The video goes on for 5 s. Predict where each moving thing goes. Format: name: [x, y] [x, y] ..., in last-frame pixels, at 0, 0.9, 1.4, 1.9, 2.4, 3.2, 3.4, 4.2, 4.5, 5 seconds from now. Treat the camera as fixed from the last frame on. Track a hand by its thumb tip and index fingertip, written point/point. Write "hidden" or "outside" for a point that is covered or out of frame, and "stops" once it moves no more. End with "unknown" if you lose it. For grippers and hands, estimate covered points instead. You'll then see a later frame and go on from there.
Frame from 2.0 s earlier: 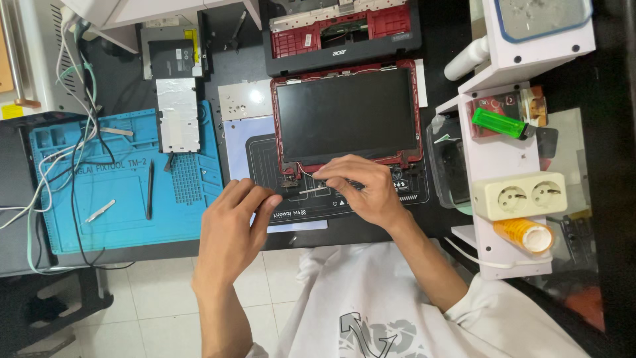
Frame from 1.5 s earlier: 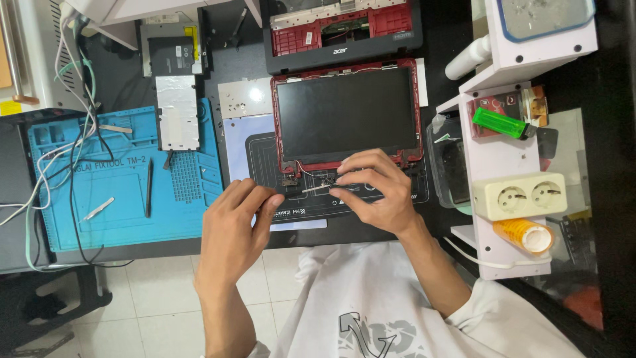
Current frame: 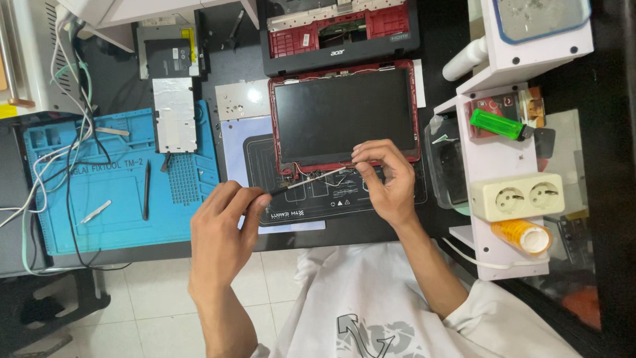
black-handled screwdriver: [284, 188] [248, 178] [261, 175] [268, 169] [268, 168] [261, 171] [267, 166] [253, 174] [271, 180] [298, 192]
left hand: [269, 196]/[261, 195] [241, 180]/[230, 187] [256, 186]/[247, 181] [253, 190]/[251, 181] [259, 185]/[252, 172] [248, 176]/[241, 170] [246, 190]/[251, 174] [242, 178]/[233, 180] [253, 184]/[245, 183] [290, 194]/[285, 188]
right hand: [355, 163]/[356, 160] [293, 179]/[287, 168] [292, 179]/[287, 169] [292, 178]/[286, 167] [292, 179]/[286, 170] [293, 178]/[287, 169] [293, 179]/[286, 170] [298, 175]/[294, 162] [335, 161]/[334, 156] [341, 186]/[334, 167]

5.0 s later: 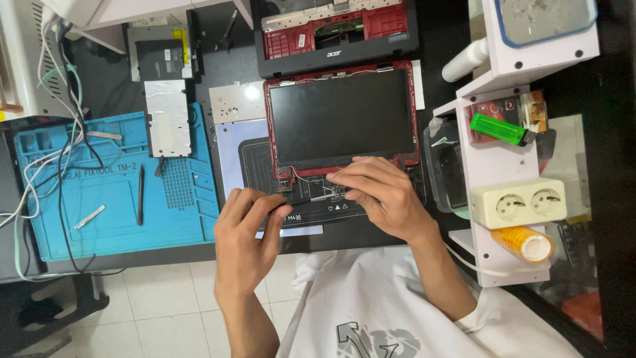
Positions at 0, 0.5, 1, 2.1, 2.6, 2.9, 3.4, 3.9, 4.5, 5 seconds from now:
black-handled screwdriver: [296, 203] [305, 205] [322, 182] [331, 191] [334, 198] stops
left hand: [288, 205]/[282, 200] [290, 203]/[285, 200] [317, 188]/[313, 184] [320, 197]/[317, 191] [319, 199]/[319, 195] [320, 199]/[318, 196] [328, 204]/[317, 196] [328, 202]/[317, 197] [330, 201]/[318, 197] [324, 201]/[315, 201]
right hand: [340, 196]/[333, 177] [354, 197]/[357, 186] [379, 166]/[380, 160] [384, 184]/[391, 169] [386, 194]/[394, 182] [384, 192]/[392, 176] [384, 190]/[391, 178] [382, 189]/[391, 173] [376, 190]/[379, 179] [383, 183]/[391, 179]

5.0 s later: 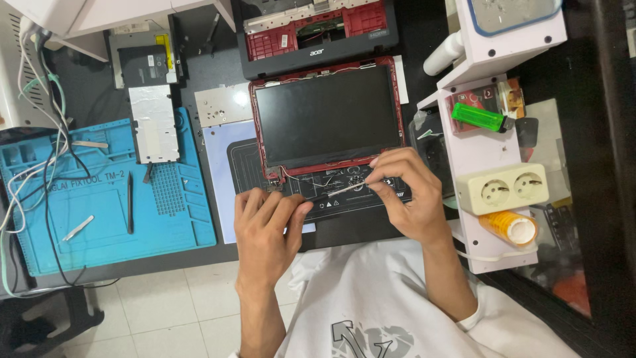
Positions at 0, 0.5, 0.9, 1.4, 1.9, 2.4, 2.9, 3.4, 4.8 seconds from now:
black-handled screwdriver: [318, 197] [287, 201] [296, 202] [302, 201] [303, 202] [287, 211] [287, 202] [303, 181] [258, 175]
left hand: [310, 202]/[301, 202] [278, 206]/[269, 205] [284, 207]/[278, 209] [291, 205]/[284, 209] [293, 206]/[287, 210] [276, 217]/[272, 221] [276, 210]/[270, 210] [294, 187]/[286, 183] [245, 179]/[245, 180]
right hand: [368, 181]/[375, 176] [371, 161]/[371, 164] [346, 175]/[353, 171] [340, 190]/[339, 179] [337, 193]/[339, 187] [321, 200]/[325, 193] [348, 169]/[346, 168] [364, 158]/[365, 156] [288, 183]/[283, 173]

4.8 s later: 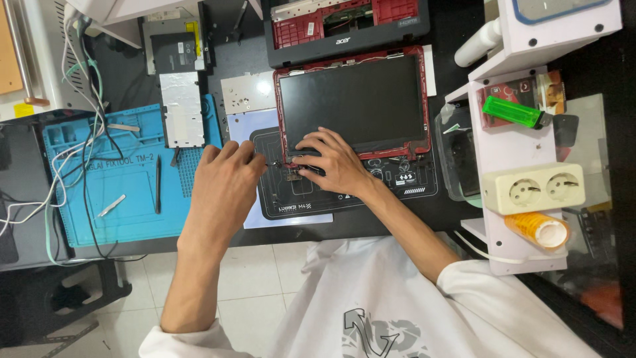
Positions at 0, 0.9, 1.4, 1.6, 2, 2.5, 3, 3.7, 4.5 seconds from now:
black-handled screwdriver: [270, 164] [284, 161] [280, 165] [287, 166] [280, 168] [237, 150] [243, 157] [250, 150] [250, 150]
black Acer screen bezel: [343, 16] [343, 16] [343, 16] [343, 16] [343, 16] [343, 16] [343, 16] outside [345, 97]
left hand: [257, 168]/[257, 168] [273, 172]/[266, 159] [270, 174]/[258, 165] [261, 176]/[266, 166] [255, 178]/[257, 168] [230, 161]/[225, 168] [248, 165]/[237, 166] [277, 48]/[266, 46] [272, 159]/[269, 153]
right hand: [302, 174]/[297, 164] [303, 174]/[296, 163] [301, 173]/[296, 162] [302, 174]/[296, 162] [302, 174]/[297, 163] [302, 173]/[296, 147] [389, 79]/[425, 52] [427, 27]/[440, 6] [423, 145]/[438, 128]

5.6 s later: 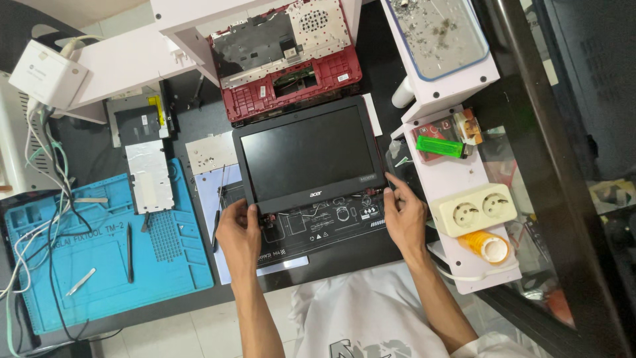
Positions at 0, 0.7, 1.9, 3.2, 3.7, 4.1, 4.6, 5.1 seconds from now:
left hand: [252, 205]/[246, 201] [245, 198]/[238, 190] [250, 198]/[244, 191] stops
right hand: [388, 191]/[389, 174] [389, 182]/[392, 159] [379, 184]/[384, 167] [289, 229]/[276, 218] [297, 225]/[282, 216] [296, 224]/[291, 217] [383, 184]/[385, 162] [378, 185]/[383, 166]

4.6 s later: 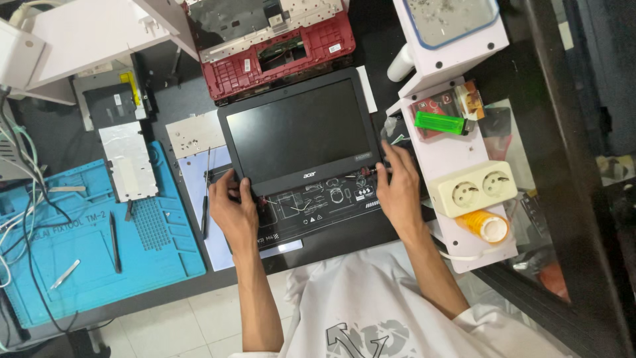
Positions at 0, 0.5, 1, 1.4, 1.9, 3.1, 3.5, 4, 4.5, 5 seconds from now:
black Acer screen bezel: [300, 131] [300, 133] [301, 133] [302, 135] [295, 139] [293, 172] [296, 170] [294, 171] [289, 166] [292, 158]
laptop screen in red lid: [300, 131] [300, 131] [300, 133] [302, 135] [295, 139] [293, 169] [296, 168] [295, 167] [289, 161] [292, 154]
left hand: [245, 182]/[232, 172] [245, 181]/[234, 171] [246, 187]/[235, 175] [247, 188]/[237, 185] [233, 196]/[234, 195] [178, 182]/[190, 170] [185, 178]/[199, 170] [218, 174]/[214, 167] [262, 152]/[255, 151] [317, 130]/[302, 136]
right hand: [380, 165]/[383, 142] [375, 166]/[380, 145] [376, 165]/[382, 146] [374, 158]/[382, 145] [374, 159]/[372, 158] [382, 140]/[373, 129] [383, 124]/[377, 117] [375, 116]/[373, 110] [371, 116]/[375, 107] [373, 104]/[367, 100]

